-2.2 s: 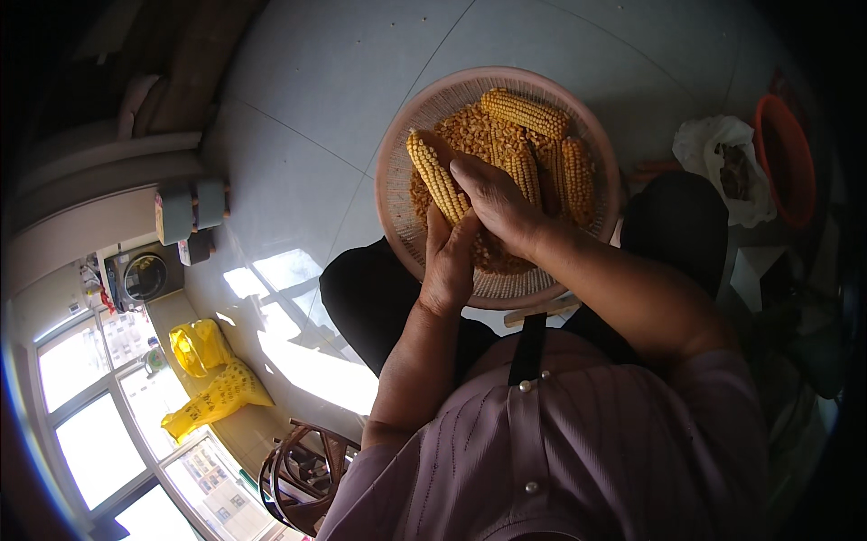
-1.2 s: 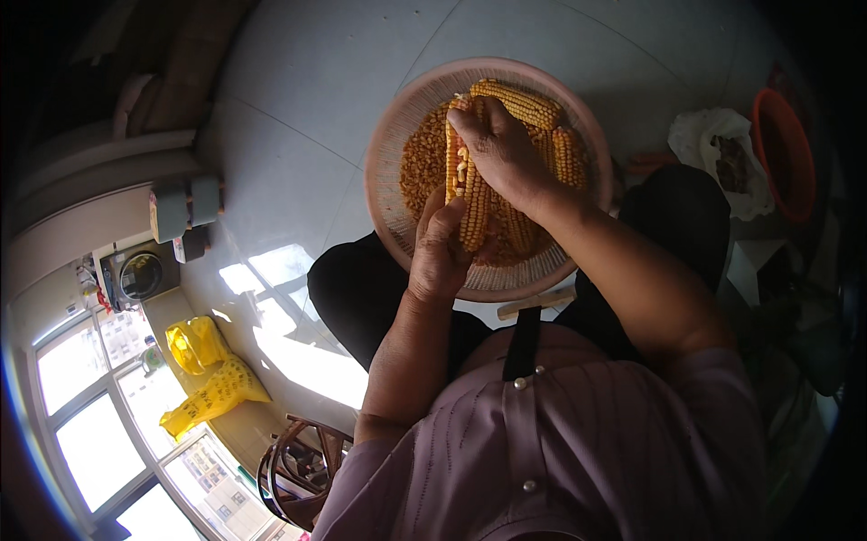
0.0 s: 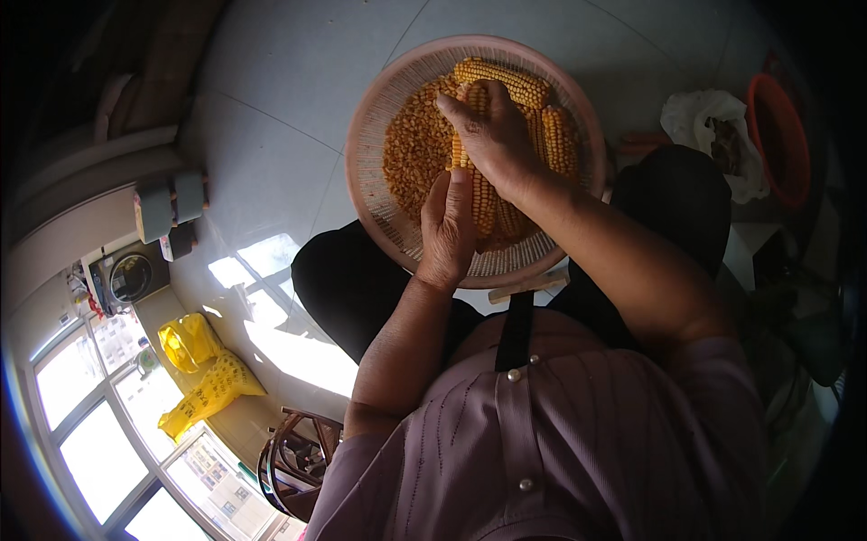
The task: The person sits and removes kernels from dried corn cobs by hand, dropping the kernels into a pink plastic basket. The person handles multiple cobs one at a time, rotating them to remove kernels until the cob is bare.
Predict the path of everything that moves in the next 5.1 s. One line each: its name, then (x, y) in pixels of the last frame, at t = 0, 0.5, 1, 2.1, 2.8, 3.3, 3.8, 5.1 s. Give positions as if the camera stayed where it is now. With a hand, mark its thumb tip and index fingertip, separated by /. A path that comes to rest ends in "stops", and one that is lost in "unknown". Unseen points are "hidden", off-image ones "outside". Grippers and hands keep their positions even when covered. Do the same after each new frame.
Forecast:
partly shelled dried corn cob: (473, 162) (469, 161) (472, 182) (469, 196) (470, 205) (450, 194) (451, 201) (456, 213)
left hand: (455, 169)/(474, 164) (429, 163)/(462, 151) (431, 159)/(462, 144) (421, 156)/(453, 150) (421, 156)/(451, 152) (398, 152)/(431, 134) (393, 155)/(426, 139) (398, 157)/(427, 146)
right hand: (441, 98)/(465, 98) (435, 94)/(441, 90) (431, 122)/(443, 117) (444, 120)/(445, 129) (451, 126)/(439, 139) (435, 142)/(422, 148) (428, 167)/(428, 139) (432, 170)/(437, 141)

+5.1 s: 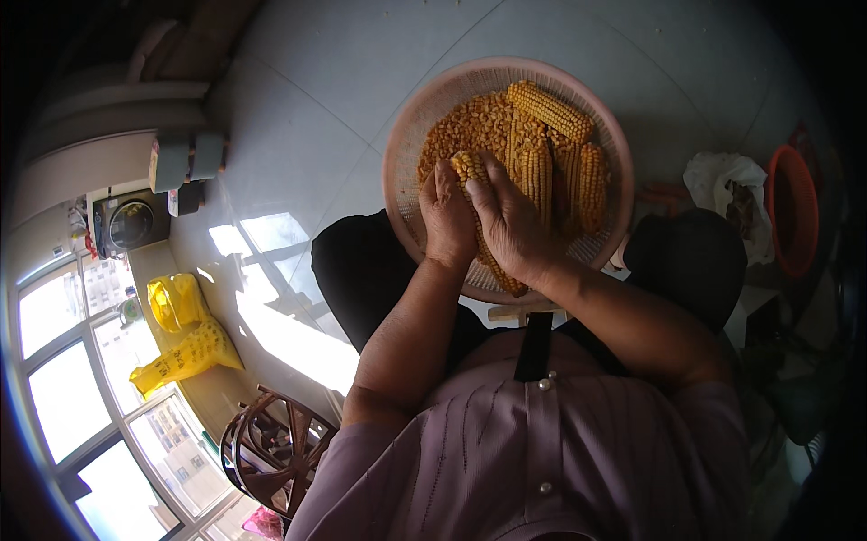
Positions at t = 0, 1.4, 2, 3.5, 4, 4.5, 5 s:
partly shelled dried corn cob: (485, 226) (499, 198) (511, 215) (537, 176) (531, 180) stops
left hand: (440, 159)/(468, 155) (473, 158)/(499, 147) (489, 163)/(510, 155) (503, 168)/(520, 173) (494, 162)/(523, 172) (503, 175)/(520, 176) (501, 175)/(520, 180)
right hand: (474, 179)/(480, 153) (490, 142)/(491, 142) (497, 131)/(506, 149) (574, 85)/(553, 105) (561, 85)/(537, 106) (558, 88)/(535, 113) (551, 93)/(536, 121)

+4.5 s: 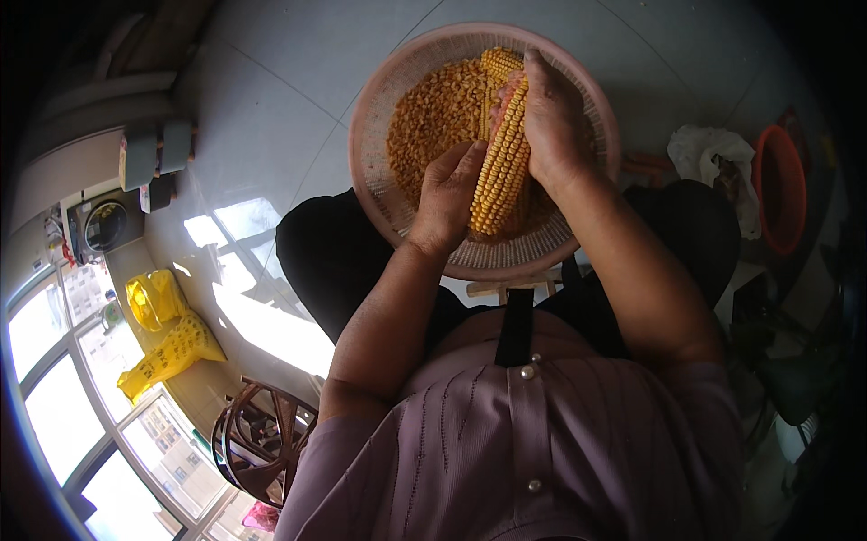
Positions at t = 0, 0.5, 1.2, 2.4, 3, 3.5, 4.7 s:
partly shelled dried corn cob: (504, 154) (508, 157) (502, 166) (507, 164) (507, 158) (503, 149) (469, 156)
left hand: (478, 144)/(497, 145) (476, 144)/(497, 150) (475, 142)/(502, 152) (491, 148)/(509, 154) (474, 143)/(496, 152) (482, 146)/(479, 135) (442, 124)/(488, 134)
right hand: (537, 53)/(512, 79) (530, 58)/(513, 88) (521, 62)/(510, 96) (522, 68)/(512, 99) (530, 62)/(517, 90) (527, 54)/(518, 84) (505, 71)/(482, 98)

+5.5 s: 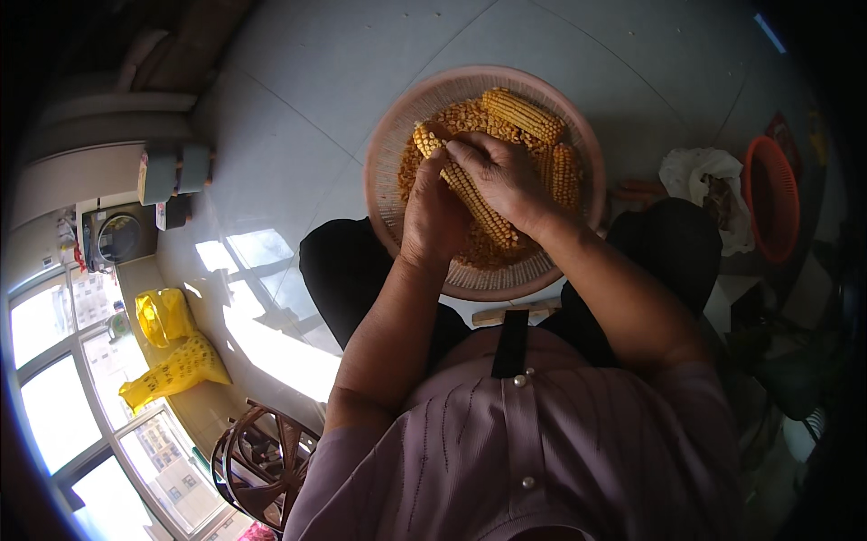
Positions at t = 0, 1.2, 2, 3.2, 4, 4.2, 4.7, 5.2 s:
partly shelled dried corn cob: (466, 185) (417, 162) (451, 166) (458, 178) (450, 168) (452, 169) (445, 163) (449, 161)
left hand: (435, 150)/(460, 137) (394, 97)/(398, 107) (427, 98)/(429, 105) (432, 99)/(447, 112) (424, 95)/(439, 102) (425, 100)/(436, 106) (413, 95)/(420, 103) (410, 91)/(417, 101)
right hand: (450, 139)/(450, 148) (445, 132)/(423, 169) (472, 127)/(453, 163) (456, 141)/(439, 155) (450, 154)/(454, 184) (456, 157)/(450, 169) (460, 155)/(467, 188) (476, 134)/(465, 163)

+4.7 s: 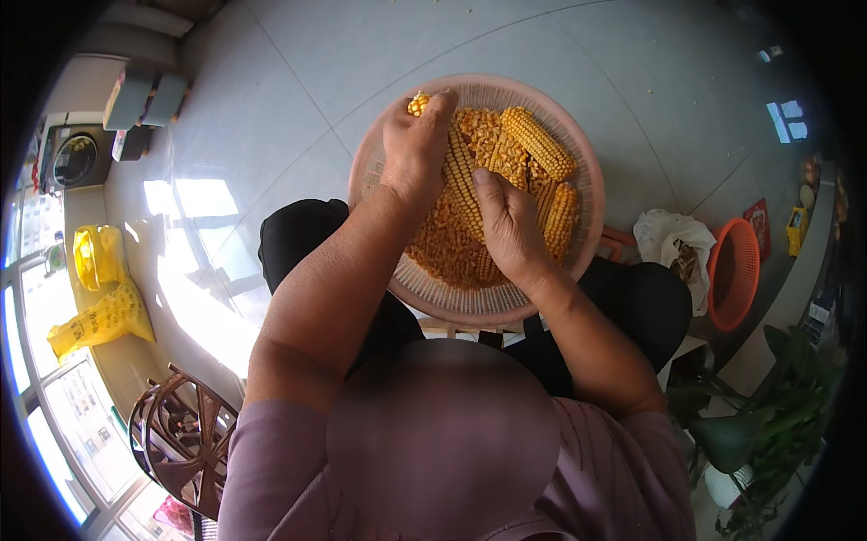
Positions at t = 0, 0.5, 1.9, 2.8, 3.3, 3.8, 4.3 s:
partly shelled dried corn cob: (457, 173) (458, 172) (437, 163) (461, 182) (465, 204) (472, 213) (472, 214)
left hand: (448, 90)/(445, 100) (446, 85)/(443, 96) (408, 74)/(413, 93) (445, 95)/(461, 126) (465, 109)/(480, 139) (470, 115)/(486, 147) (462, 123)/(479, 143)
right hand: (479, 171)/(470, 205) (500, 154)/(471, 176) (487, 189)/(475, 214) (472, 163)/(450, 180) (470, 158)/(451, 150) (487, 145)/(448, 169) (489, 149)/(448, 169)

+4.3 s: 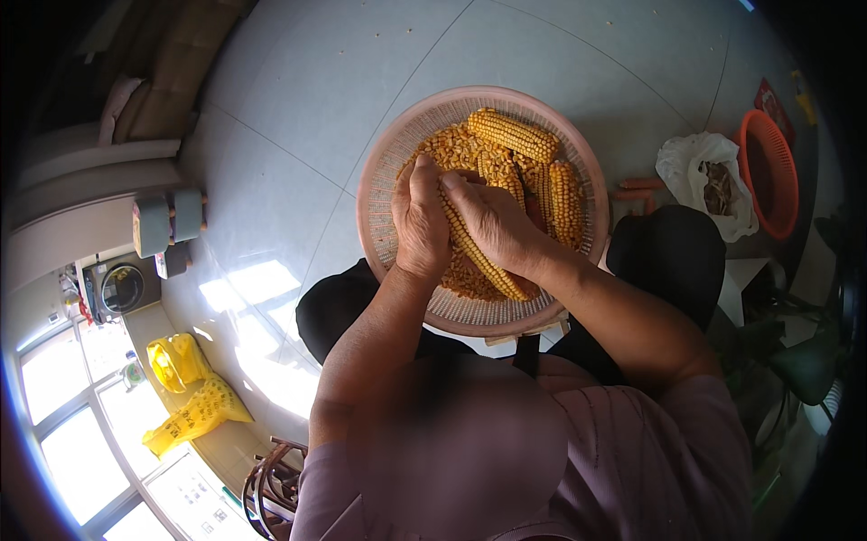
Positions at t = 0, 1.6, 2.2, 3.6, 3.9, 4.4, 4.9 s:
partly shelled dried corn cob: (469, 235) (457, 229) (460, 200) (475, 214) (469, 215) (476, 217) (473, 221)
left hand: (421, 159)/(452, 165) (401, 144)/(444, 170) (390, 146)/(439, 142) (420, 162)/(458, 160) (415, 160)/(447, 156) (413, 160)/(449, 161) (417, 149)/(457, 153)
right hand: (452, 173)/(433, 202) (455, 184)/(444, 187) (474, 176)/(451, 214) (480, 192)/(463, 238) (478, 194)/(462, 240) (479, 198)/(462, 234) (475, 209)/(461, 243)

